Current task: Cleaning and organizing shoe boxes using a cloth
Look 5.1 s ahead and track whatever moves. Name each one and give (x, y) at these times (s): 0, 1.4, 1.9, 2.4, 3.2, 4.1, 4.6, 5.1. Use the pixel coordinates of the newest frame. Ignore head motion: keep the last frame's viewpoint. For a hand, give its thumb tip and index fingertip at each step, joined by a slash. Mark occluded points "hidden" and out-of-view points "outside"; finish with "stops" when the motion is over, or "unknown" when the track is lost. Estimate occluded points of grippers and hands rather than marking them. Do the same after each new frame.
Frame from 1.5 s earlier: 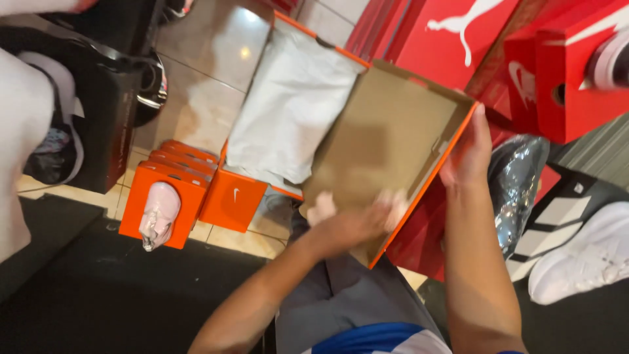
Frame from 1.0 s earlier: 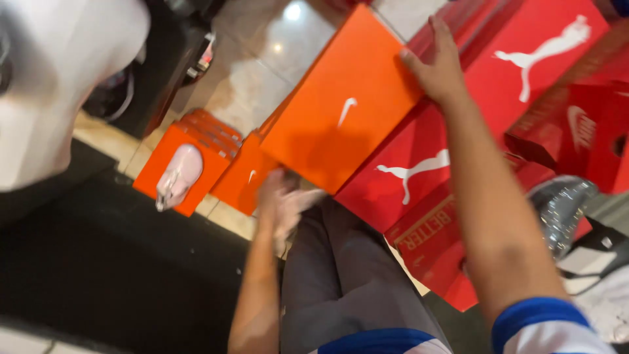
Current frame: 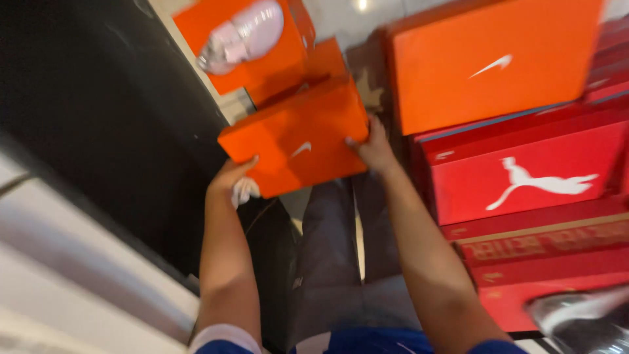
pale pink cloth: (244, 191) (241, 163) (240, 165) (371, 119) (500, 63) (524, 33) outside (544, 63)
orange Nike shoe box: (297, 140) (288, 117) (285, 117) (302, 107) stops
orange Nike shoe box: (494, 64) (494, 64) (494, 64) (494, 64) (519, 80) (541, 64) (520, 75) (519, 66)
left hand: (267, 161)/(256, 165) (249, 134)/(245, 138) (252, 134)/(241, 130) (336, 119)/(364, 116) (428, 81)/(410, 74) (444, 82)/(432, 74) (435, 84)/(426, 80) (430, 85)/(428, 86)
right hand: (344, 139)/(363, 117) (336, 81)/(340, 83) (337, 84)/(339, 86) (359, 145)/(379, 123) (472, 83)/(476, 52) (428, 51)/(439, 52) outside/(568, 1) (520, 66)/(554, 46)

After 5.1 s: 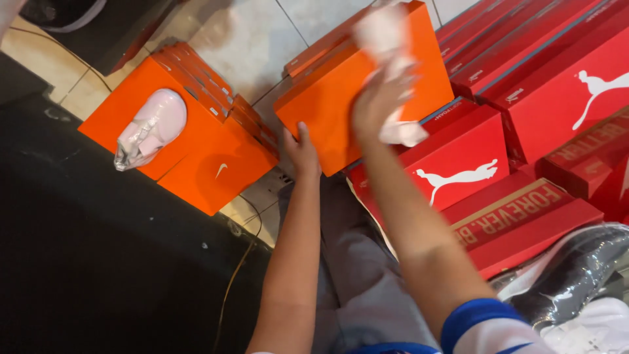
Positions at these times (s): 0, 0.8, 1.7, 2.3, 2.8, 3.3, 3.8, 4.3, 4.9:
pale pink cloth: (393, 74) (450, 69) (360, 151) (353, 207) (414, 130) (351, 183) (405, 142) (498, 63) (429, 96)
orange Nike shoe box: (359, 93) (358, 99) (364, 92) (370, 104) (367, 139) (377, 133) (385, 130) (355, 109) (338, 109)
left hand: (301, 127)/(303, 126) (292, 126)/(288, 117) (301, 114)/(284, 117) (308, 118)/(282, 108) (348, 243)/(338, 221) (364, 242)/(349, 241) (367, 248)/(354, 248) (274, 136)/(262, 122) (265, 135)/(269, 127)
right hand: (376, 82)/(393, 57) (438, 85)/(449, 63) (404, 127)/(389, 117) (380, 169)/(370, 173) (456, 167)/(445, 160) (369, 191)/(369, 181) (394, 156)/(396, 161) (478, 63)/(483, 41) (396, 66)/(406, 68)

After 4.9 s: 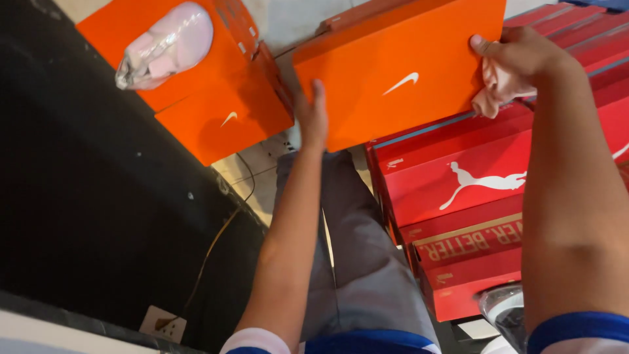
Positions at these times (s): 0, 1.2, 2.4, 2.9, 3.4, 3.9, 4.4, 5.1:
pale pink cloth: (499, 87) (288, 128) (407, 50) (447, 65) (468, 155) (508, 243) (498, 206) (487, 131)
orange Nike shoe box: (398, 77) (188, 127) (212, 124) stops
orange Nike shoe box: hidden (354, 60) (354, 60) (391, 51) (423, 209) (463, 302) (476, 259) (499, 247)
left hand: (313, 85)/(313, 79) (111, 119)/(127, 131) (303, 88)/(284, 69) (347, 65)/(336, 58) (260, 118)/(212, 111) (358, 211)/(333, 177) (379, 186)/(351, 149) (389, 197)/(357, 161)
right hand: (477, 44)/(482, 50) (233, 116)/(253, 102) (423, 28)/(439, 33) (453, 39)/(461, 37) (470, 192)/(474, 172) (459, 270)/(501, 245) (436, 213)/(476, 193) (450, 157)/(443, 139)

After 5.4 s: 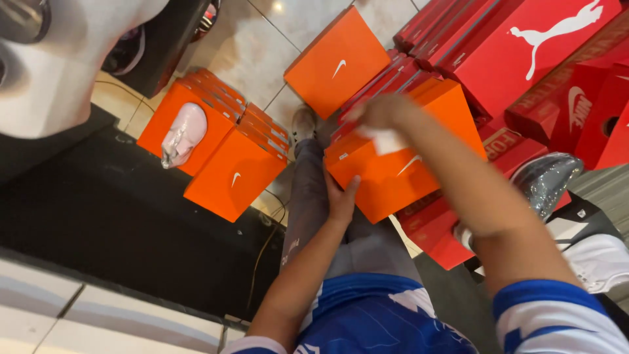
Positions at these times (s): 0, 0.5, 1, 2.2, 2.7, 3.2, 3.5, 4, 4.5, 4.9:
pale pink cloth: (383, 136) (385, 115) (446, 104) (458, 145) (415, 203) (376, 241) (372, 247) (376, 248) (467, 141) (430, 153)
orange Nike shoe box: (405, 155) (388, 160) (371, 127) (392, 131) (415, 132) (427, 157) (413, 172) (422, 179) (346, 111) (347, 109)
left hand: (362, 173)/(329, 156) (347, 177)/(318, 164) (316, 160)/(309, 150) (337, 169)/(312, 155) (365, 163)/(314, 150) (379, 183)/(331, 160) (345, 187)/(312, 164) (421, 152)/(418, 124) (303, 127)/(310, 121) (302, 135)/(313, 127)
right hand: (361, 123)/(365, 124) (382, 116)/(385, 110) (456, 90)/(444, 89) (472, 130)/(488, 123) (440, 180)/(429, 174) (409, 214)/(402, 206) (399, 227)/(398, 218) (401, 234)/(395, 221) (478, 154)/(487, 142) (425, 169)/(420, 157)

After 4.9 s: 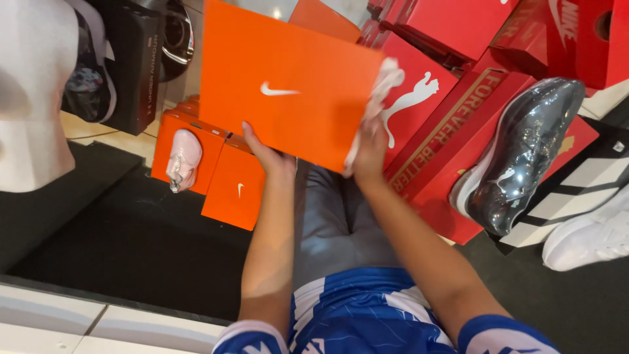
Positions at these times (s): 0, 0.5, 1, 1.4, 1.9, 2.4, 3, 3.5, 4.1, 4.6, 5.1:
pale pink cloth: (376, 103) (345, 197) (402, 131) (388, 152) (393, 244) (420, 203) (464, 127) (445, 116) (415, 141) (354, 196) (308, 217)
orange Nike shoe box: (287, 87) (302, 84) (382, 136) (397, 135) (365, 179) (391, 180) (391, 178) (399, 173) (389, 181) (403, 199) (363, 136)
left hand: (242, 123)/(261, 115) (249, 108)/(264, 105) (360, 105)/(346, 78) (354, 112)/(341, 108) (348, 204)/(340, 170) (394, 215)/(403, 183) (451, 155)/(464, 129) (436, 144)/(447, 123) (403, 165)/(415, 143) (350, 190)/(356, 179) (314, 198)/(309, 187)
right hand: (376, 121)/(370, 111) (346, 186)/(343, 182) (410, 138)/(431, 109) (396, 157)/(401, 127) (404, 274)/(417, 211) (426, 243)/(491, 222) (422, 261)/(475, 221) (423, 259)/(483, 227) (416, 257)/(476, 226) (396, 265)/(428, 222) (396, 100)/(429, 55)

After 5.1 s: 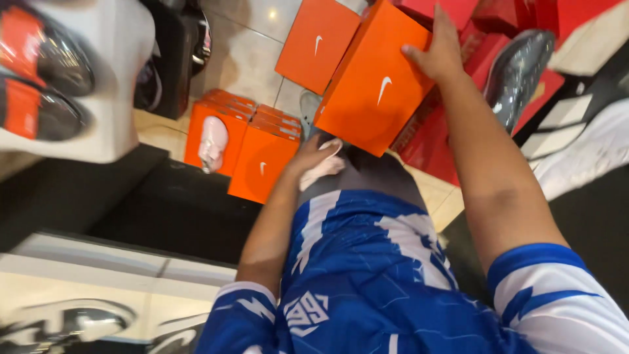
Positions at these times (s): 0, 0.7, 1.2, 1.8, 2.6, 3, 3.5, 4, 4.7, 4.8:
pale pink cloth: (322, 167) (245, 182) (205, 221) (209, 215) (208, 212) (209, 212) (212, 101) (299, 32) (289, 29) (294, 31)
orange Nike shoe box: (378, 81) (262, 125) (208, 182) (208, 176) (205, 173) (211, 170) (196, 151) stops
orange Nike shoe box: (316, 43) (316, 43) (316, 43) (316, 43) (316, 43) (316, 43) (316, 43) (299, 66) (274, 63) (272, 65)
left hand: (330, 145)/(323, 142) (225, 162)/(240, 161) (186, 201)/(202, 206) (186, 197)/(202, 205) (183, 197)/(200, 204) (186, 190)/(196, 205) (218, 112)/(220, 111) (266, 76)/(255, 90) (226, 68)/(223, 75) (220, 72)/(214, 78)
right hand: (406, 55)/(436, 13) (306, 95)/(309, 83) (240, 163)/(244, 144) (236, 160)/(239, 140) (236, 158)/(235, 140) (238, 157)/(243, 139) (210, 98)/(213, 89) (306, 18)/(311, 0) (297, 21)/(303, 13) (298, 21)/(306, 8)

